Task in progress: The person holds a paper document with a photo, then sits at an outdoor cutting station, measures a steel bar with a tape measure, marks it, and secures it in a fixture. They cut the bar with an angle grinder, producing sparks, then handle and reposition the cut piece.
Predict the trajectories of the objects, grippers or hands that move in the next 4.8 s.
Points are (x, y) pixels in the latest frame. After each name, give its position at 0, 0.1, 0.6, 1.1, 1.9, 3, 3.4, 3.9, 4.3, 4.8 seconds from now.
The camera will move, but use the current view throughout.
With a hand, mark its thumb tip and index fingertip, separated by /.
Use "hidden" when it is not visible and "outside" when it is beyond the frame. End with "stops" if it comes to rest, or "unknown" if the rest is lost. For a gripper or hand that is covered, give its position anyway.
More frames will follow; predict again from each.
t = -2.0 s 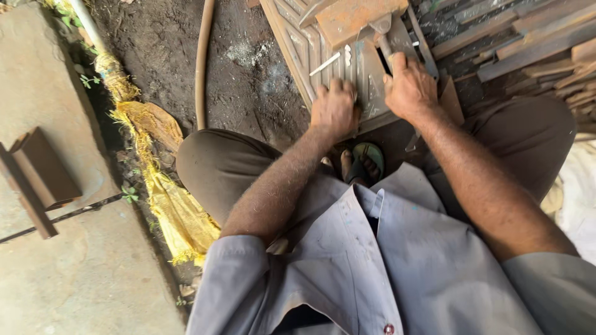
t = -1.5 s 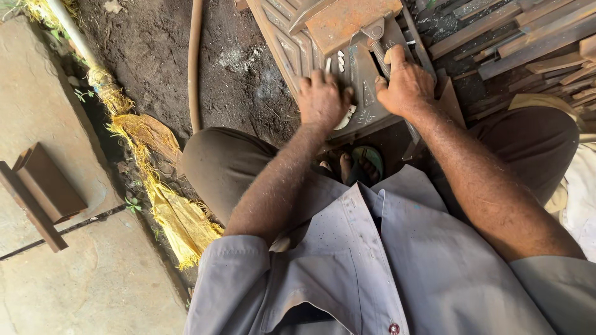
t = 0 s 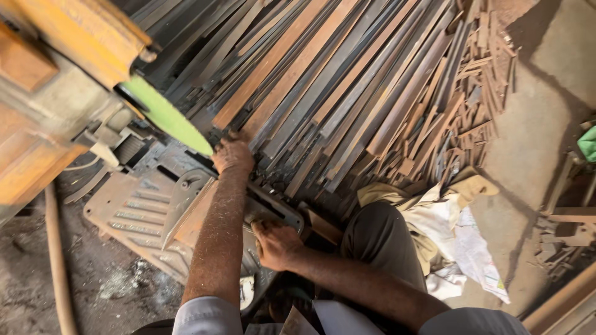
long rusty steel bar: (287, 74) (290, 63) (320, 97) (221, 205) (207, 196) (246, 157) (251, 157) (242, 170) (204, 217) (184, 238)
left hand: (243, 149)/(227, 126) (242, 145)/(230, 126) (256, 184)/(247, 164) (164, 301)/(140, 299) (146, 285)/(113, 299) (161, 282)/(137, 285) (161, 280)/(138, 284) (159, 285)/(139, 282) (166, 279)/(146, 274) (176, 257)/(163, 239)
right hand: (258, 243)/(255, 220) (257, 241)/(255, 218) (254, 242)/(251, 227) (265, 235)/(267, 220) (261, 240)/(262, 226) (267, 235)/(267, 218) (265, 236)/(266, 218) (263, 236)/(263, 222) (264, 238)/(267, 222) (272, 236)/(272, 214)

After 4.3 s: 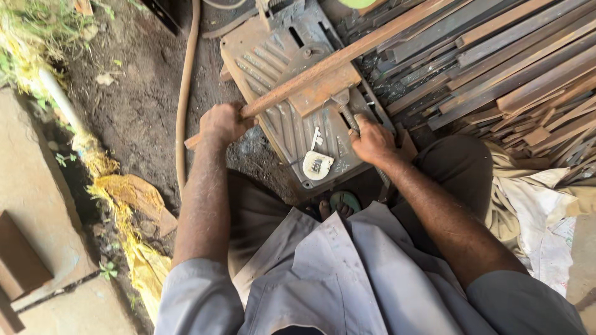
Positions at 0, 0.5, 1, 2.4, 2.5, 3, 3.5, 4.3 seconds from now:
long rusty steel bar: (319, 71) (295, 74) (289, 79) (302, 91) stops
white and green tape measure: (317, 166) (317, 166) (317, 166) (348, 144) (348, 141) (354, 124) (318, 126) (338, 74)
left hand: (259, 122)/(244, 112) (273, 108)/(269, 87) (279, 111)/(275, 90) (334, 123)/(349, 139) (338, 122)/(351, 139) (302, 109)/(299, 115) (305, 121)/(299, 119) (196, 132)/(198, 127)
right hand: (348, 130)/(356, 118) (356, 131)/(365, 113) (361, 130)/(368, 115) (333, 154)/(328, 135) (332, 154)/(328, 137) (346, 124)/(338, 113) (318, 132)/(309, 117) (344, 70)/(332, 65)

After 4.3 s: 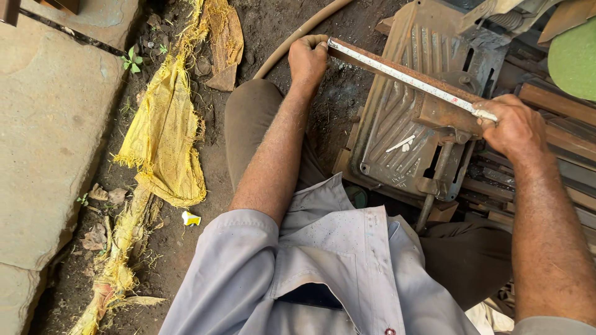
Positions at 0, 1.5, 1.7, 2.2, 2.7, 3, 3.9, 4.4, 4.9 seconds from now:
white and green tape measure: (485, 115) (498, 114) (499, 113) (501, 112) (505, 111) (503, 112) (501, 107) stops
white chalk stick: (400, 143) hidden hidden (400, 139) (330, 55) hidden hidden hidden (322, 20)
left hand: (325, 37)/(328, 35) (385, 144)/(384, 138) (391, 136)/(389, 134) (404, 132)/(414, 121) (332, 49)/(329, 23) (315, 77)/(314, 71) (413, 88)/(414, 84) (385, 79)/(381, 75) (332, 22)/(322, 18)
right hand: (477, 117)/(473, 104) (495, 116)/(492, 106) (487, 117)/(490, 105) (495, 118)/(489, 99) (486, 110)/(481, 94) (491, 113)/(486, 96) (491, 115)/(489, 94) (497, 117)/(489, 97) (496, 110)/(488, 92)

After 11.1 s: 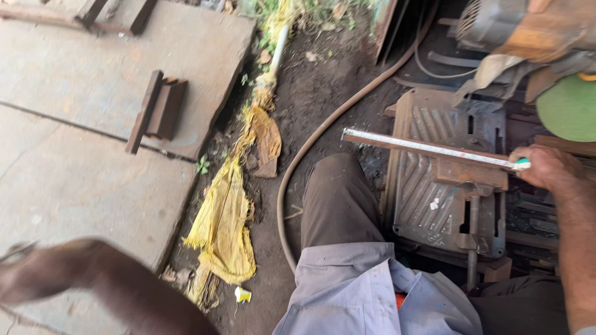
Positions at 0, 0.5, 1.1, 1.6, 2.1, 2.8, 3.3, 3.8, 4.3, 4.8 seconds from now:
white chalk stick: hidden hidden (379, 147) (416, 126) (400, 139) outside outside (394, 122) (402, 152) (381, 132)

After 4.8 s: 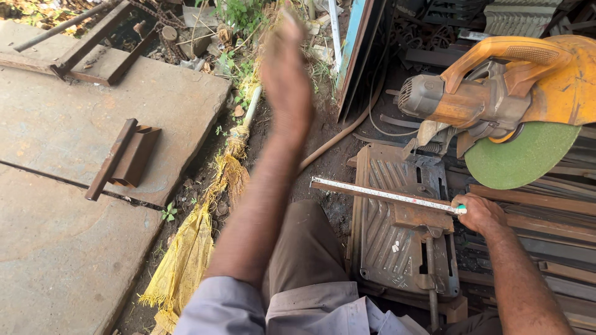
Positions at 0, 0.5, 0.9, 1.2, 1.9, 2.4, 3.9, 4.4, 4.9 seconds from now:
white and green tape measure: (460, 209) (458, 210) (459, 209) (460, 210) (459, 214) (450, 218) hidden hidden (446, 216)
white chalk stick: (344, 183) (321, 162) (302, 144) (317, 168) (317, 178) (365, 193) hidden hidden hidden
left hand: (292, 33)/(305, 39) outside (303, 143)/(310, 147) (319, 166)/(317, 168) (320, 171)/(312, 171) (365, 195)/(366, 190) (413, 206)/(418, 204) stops
right hand: (459, 213)/(450, 203) (458, 215)/(450, 206) (455, 214)/(450, 205) (461, 215)/(452, 206) (452, 215)/(448, 210) (451, 226)/(442, 212) unknown

